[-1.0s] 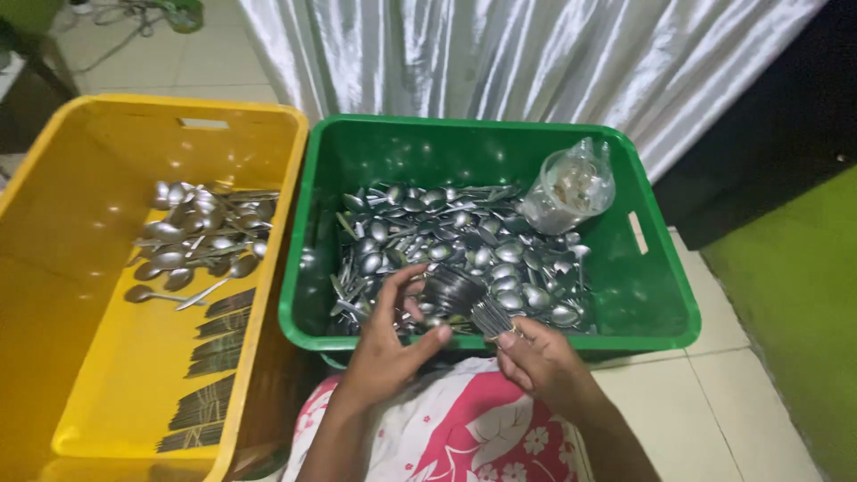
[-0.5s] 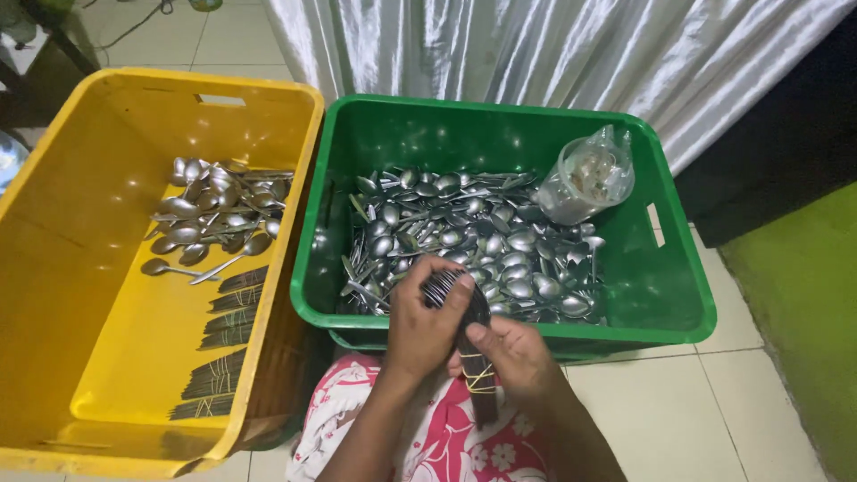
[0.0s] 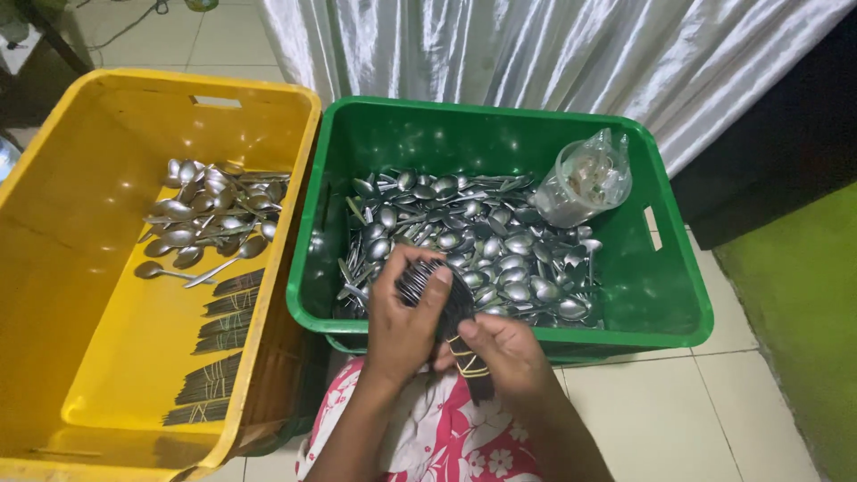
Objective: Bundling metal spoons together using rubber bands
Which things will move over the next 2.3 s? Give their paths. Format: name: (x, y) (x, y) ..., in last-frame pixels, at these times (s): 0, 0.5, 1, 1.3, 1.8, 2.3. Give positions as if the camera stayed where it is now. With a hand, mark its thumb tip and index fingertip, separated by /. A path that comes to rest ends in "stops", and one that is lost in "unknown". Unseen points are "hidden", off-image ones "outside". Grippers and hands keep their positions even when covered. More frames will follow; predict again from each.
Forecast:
rubber-banded bundle of metal cutlery: (455, 321) (440, 310) (428, 328) (392, 313) (380, 317) (379, 320)
left hand: (444, 275)/(443, 263) (423, 275)/(421, 263) (424, 287)/(425, 274) (370, 270)/(379, 255) (351, 269)/(361, 261) (341, 267)/(357, 261)
right hand: (466, 331)/(444, 345) (446, 317)/(426, 331) (431, 342)/(415, 357) (424, 348)/(401, 339) (400, 348)/(386, 352) (397, 362)/(394, 325)

